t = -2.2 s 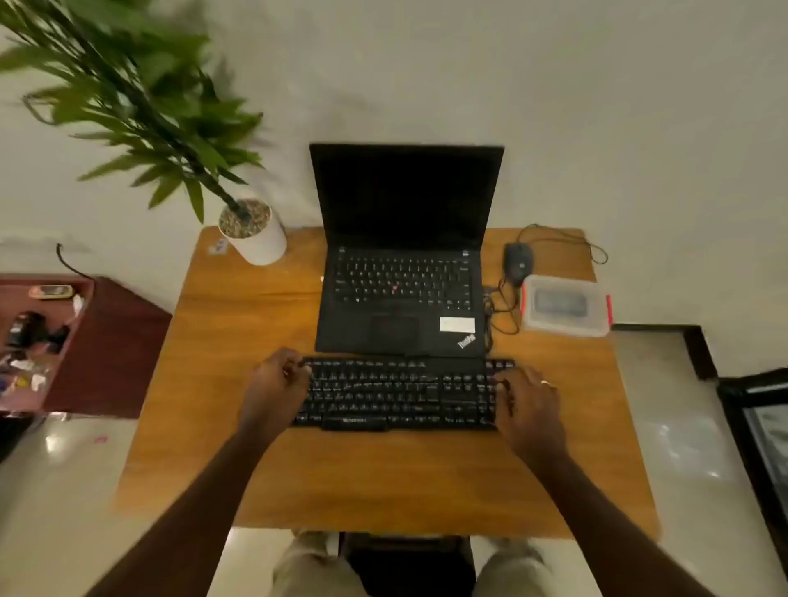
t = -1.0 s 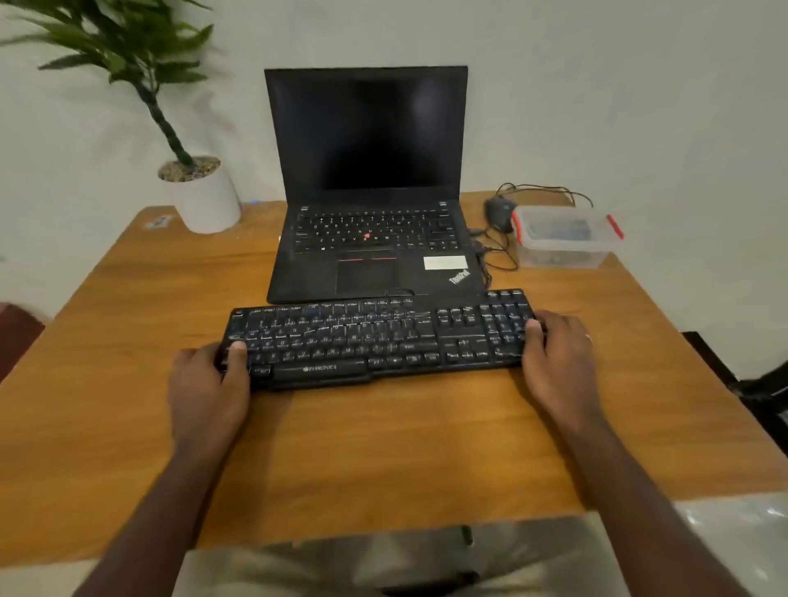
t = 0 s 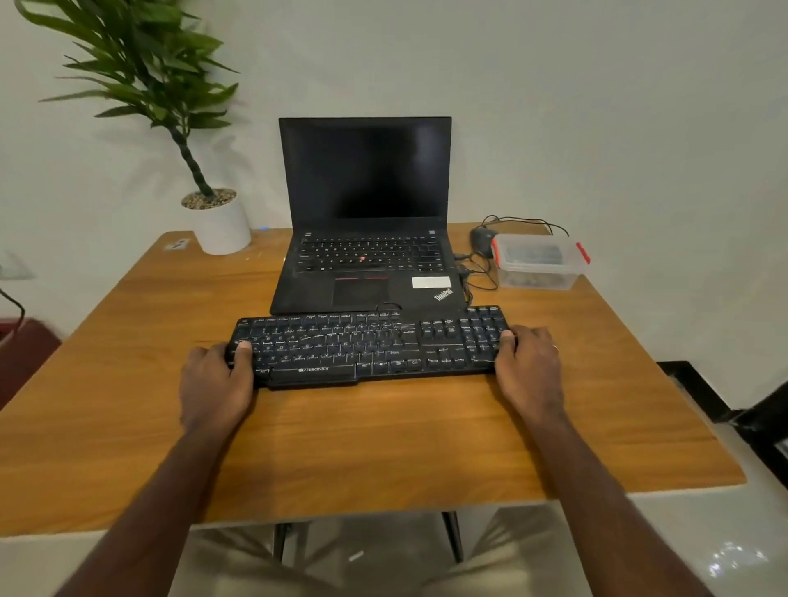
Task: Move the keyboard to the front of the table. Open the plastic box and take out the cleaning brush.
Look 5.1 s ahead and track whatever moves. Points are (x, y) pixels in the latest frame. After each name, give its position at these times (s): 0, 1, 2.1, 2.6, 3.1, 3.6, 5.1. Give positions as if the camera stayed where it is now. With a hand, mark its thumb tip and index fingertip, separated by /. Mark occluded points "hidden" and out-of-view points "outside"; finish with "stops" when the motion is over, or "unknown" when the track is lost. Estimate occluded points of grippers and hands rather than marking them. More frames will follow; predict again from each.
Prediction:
black wired keyboard: (369, 346) (337, 444) (439, 367) stops
clear plastic box with red latches: (538, 267) (538, 267) (538, 267) (538, 267) (533, 267) (530, 324) (522, 333)
clear plastic lid: (539, 252) (539, 252) (539, 252) (539, 252) (536, 253) (532, 308) (525, 319)
left hand: (242, 342)/(233, 349) (191, 384)/(184, 438) (411, 307)/(403, 315) (491, 259)/(483, 276) (499, 257)/(495, 275) (492, 287)/(485, 303) (477, 308)/(475, 319)
right hand: (510, 329)/(510, 327) (521, 371)/(514, 373) (524, 327)/(529, 329) (582, 262)/(591, 260) (582, 255)/(582, 271) (594, 312)/(577, 331) (583, 314)/(589, 311)

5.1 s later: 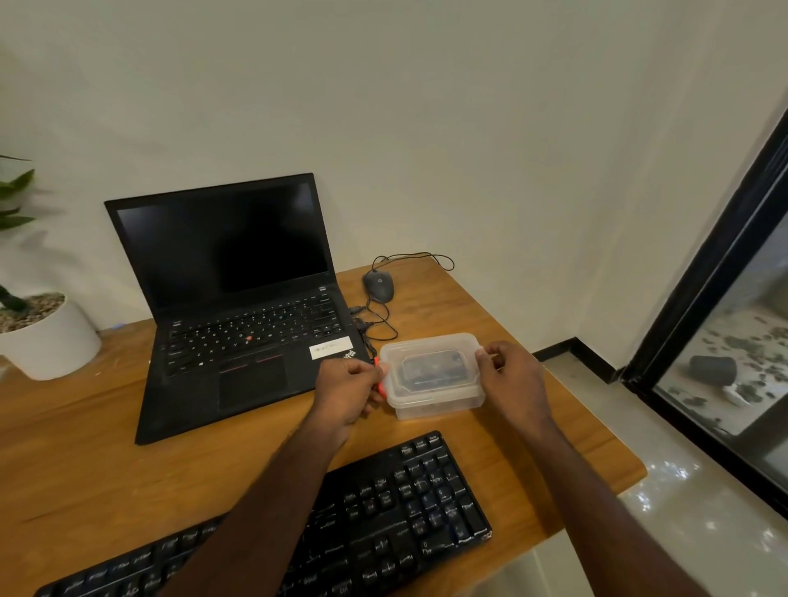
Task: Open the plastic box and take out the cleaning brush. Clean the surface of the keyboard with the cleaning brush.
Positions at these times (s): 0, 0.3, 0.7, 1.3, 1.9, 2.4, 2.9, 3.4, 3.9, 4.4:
black wired keyboard: (314, 535) (314, 535) (314, 535) (314, 535) (314, 535) (314, 535) (314, 535) (314, 535) outside outside
clear plastic lid: (431, 367) (432, 367) (429, 367) (455, 308) (444, 326) (437, 325) stops
black cleaning brush: hidden hidden hidden (434, 365) (434, 365) (431, 361) (431, 350) (332, 425) (279, 494) (247, 516)
left hand: (381, 369)/(383, 381) (374, 370)/(371, 376) (398, 430)/(390, 352) (401, 415)/(385, 335) (394, 395)/(391, 326) (370, 395)/(369, 328) (345, 401)/(335, 343) (218, 528)/(206, 464) outside/(56, 577) outside/(53, 587)
right hand: (480, 350)/(486, 343) (481, 347)/(489, 336) (447, 404)/(437, 332) (475, 284)/(469, 289) (458, 322)/(458, 306) (440, 378)/(432, 340) (440, 338)/(438, 335) (331, 436)/(314, 417) (260, 519)/(260, 504) (215, 554)/(240, 538)

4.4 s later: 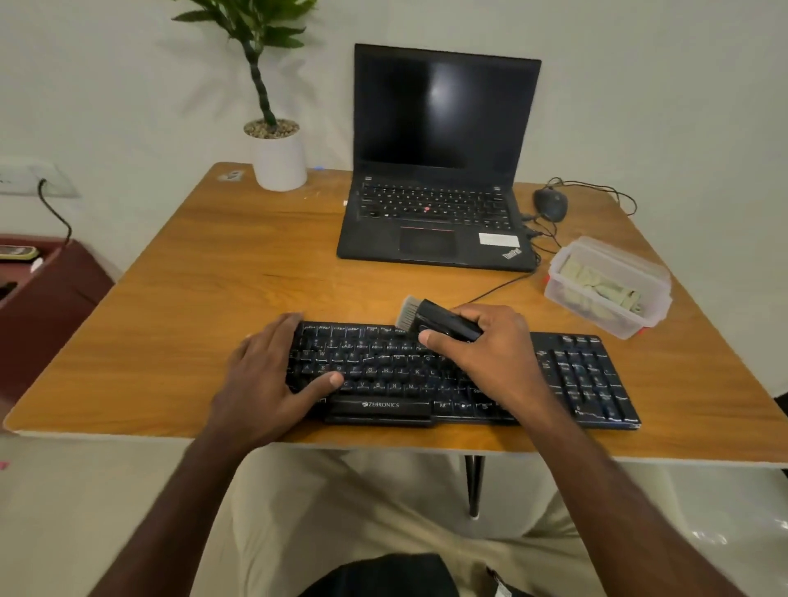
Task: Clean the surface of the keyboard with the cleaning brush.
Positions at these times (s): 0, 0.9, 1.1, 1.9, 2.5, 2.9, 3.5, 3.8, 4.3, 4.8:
black wired keyboard: (443, 375) (444, 373) (439, 372) (437, 371) (436, 370) (437, 370) (440, 368) (443, 367) (449, 369) (426, 349)
black cleaning brush: (441, 321) (297, 290) (325, 283) (292, 299) (298, 282) (344, 286) (370, 288) (339, 295) (387, 292) (405, 288)
left hand: (337, 372)/(303, 312) (315, 405)/(279, 312) (317, 402)/(284, 311) (318, 402)/(278, 315) (316, 401)/(278, 314) (316, 399)/(280, 315) (316, 400)/(280, 315) (316, 402)/(281, 314) (388, 416)/(351, 308) (361, 396)/(324, 303)
right hand: (422, 332)/(435, 333) (281, 299)/(289, 280) (307, 283)/(311, 266) (275, 304)/(279, 286) (281, 288)/(284, 270) (325, 287)/(328, 272) (354, 291)/(356, 274) (322, 300)/(324, 279) (371, 300)/(374, 276) (393, 290)/(391, 267)

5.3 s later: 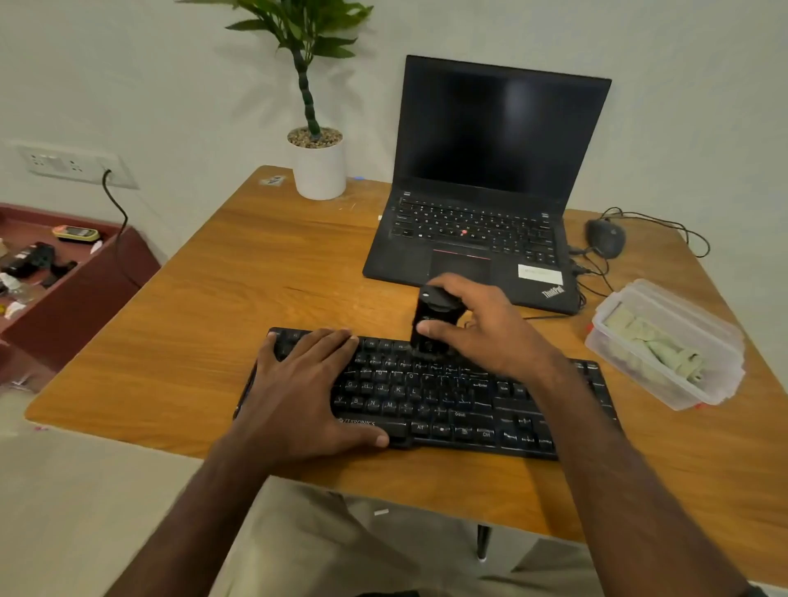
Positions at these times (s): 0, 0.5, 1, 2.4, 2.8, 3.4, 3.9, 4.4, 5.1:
black wired keyboard: (431, 394) (431, 394) (430, 386) (414, 382) (415, 383) (385, 372) stops
black cleaning brush: (435, 322) (428, 314) (479, 317) (578, 333) (577, 329) (554, 316) (573, 313) (562, 312) (550, 322)
left hand: (391, 435)/(356, 328) (389, 436)/(352, 337) (383, 425)/(351, 330) (485, 439)/(459, 326) (485, 440)/(460, 325) (450, 425)/(428, 315) stops
right hand: (421, 326)/(420, 299) (415, 315)/(419, 291) (469, 315)/(471, 289) (567, 329)/(572, 304) (564, 326)/(570, 297) (538, 314)/(547, 285) (556, 309)/(567, 285) (544, 308)/(557, 285) (532, 323)/(539, 299)

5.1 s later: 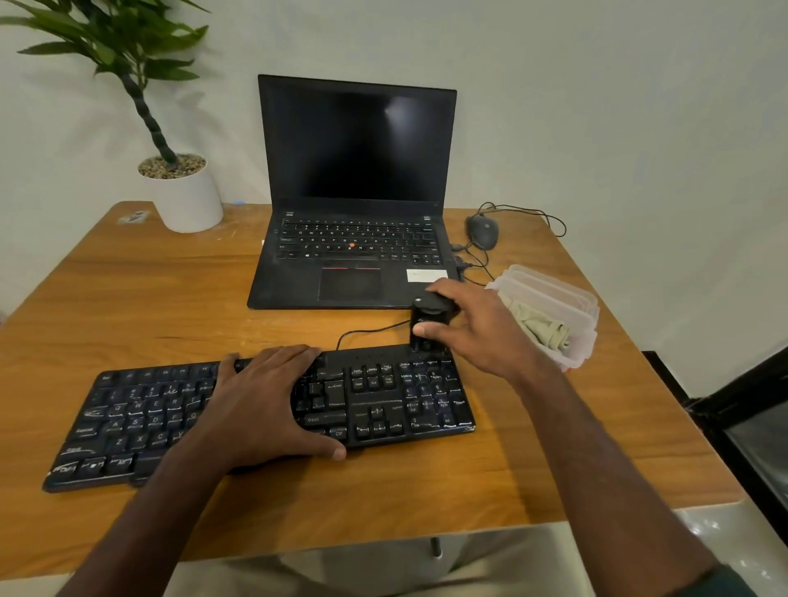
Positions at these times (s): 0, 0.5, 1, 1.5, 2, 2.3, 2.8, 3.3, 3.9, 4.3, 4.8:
black wired keyboard: (272, 411) (299, 410) (315, 406) (313, 425) (307, 418) (309, 417) (311, 413) (317, 412) (319, 413) stops
black cleaning brush: (431, 324) (409, 319) (284, 333) (64, 393) (138, 363) (193, 373) (237, 363) (258, 360) (321, 348) (317, 352) (362, 341)
left hand: (347, 450)/(319, 338) (375, 446)/(338, 336) (157, 466)/(136, 363) (129, 510)/(129, 401) (127, 508)/(116, 383) (127, 508)/(116, 383) (126, 509)/(116, 383) (131, 509)/(117, 383) (132, 509)/(119, 383) (128, 513)/(125, 385) (125, 509)/(127, 384)
right hand: (415, 328)/(418, 303) (393, 321)/(403, 292) (268, 329)/(277, 308) (36, 403)/(52, 369) (112, 370)/(124, 344) (171, 383)/(175, 357) (217, 372)/(216, 348) (237, 371)/(236, 343) (303, 356)/(304, 331) (299, 364)/(299, 336) (345, 346)/(343, 319)

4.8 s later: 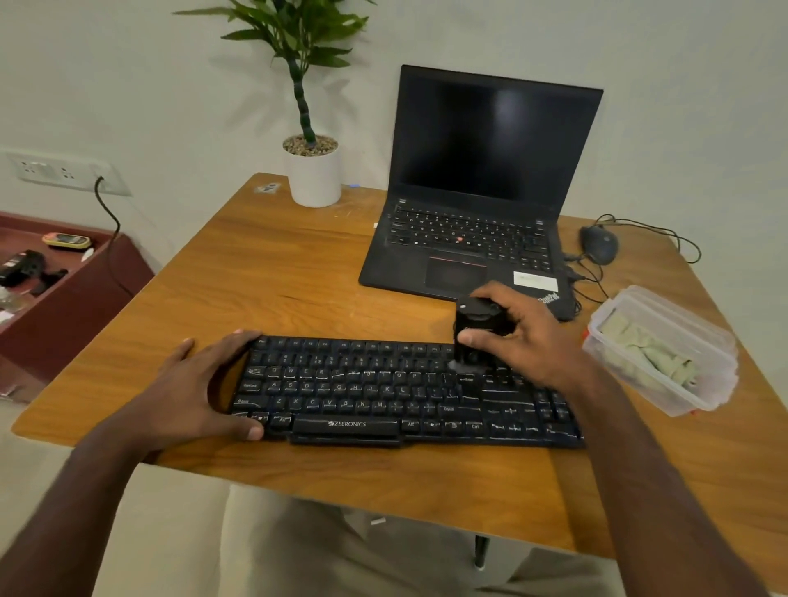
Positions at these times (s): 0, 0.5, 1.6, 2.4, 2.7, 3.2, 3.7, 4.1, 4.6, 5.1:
black wired keyboard: (425, 393) (419, 389) (410, 388) (407, 388) (407, 388) (406, 388) (407, 388) (406, 388) (389, 380) (382, 379)
black cleaning brush: (478, 332) (496, 332) (526, 338) (515, 338) (529, 337) (539, 319) (503, 331) (500, 322) (568, 322) (521, 330)
left hand: (258, 434)/(263, 330) (461, 444)/(436, 325) (451, 441)/(433, 331) (449, 441)/(431, 329) (450, 439)/(431, 328) (449, 441)/(430, 329) (451, 439)/(431, 329) (449, 440)/(431, 329) (431, 433)/(418, 324) (426, 430)/(412, 323)
right hand: (459, 334)/(461, 308) (478, 331)/(488, 307) (511, 342)/(514, 318) (502, 345)/(506, 318) (516, 339)/(522, 316) (526, 318)/(540, 299) (490, 328)/(502, 310) (486, 318)/(501, 299) (559, 324)/(565, 301) (512, 335)/(513, 311)

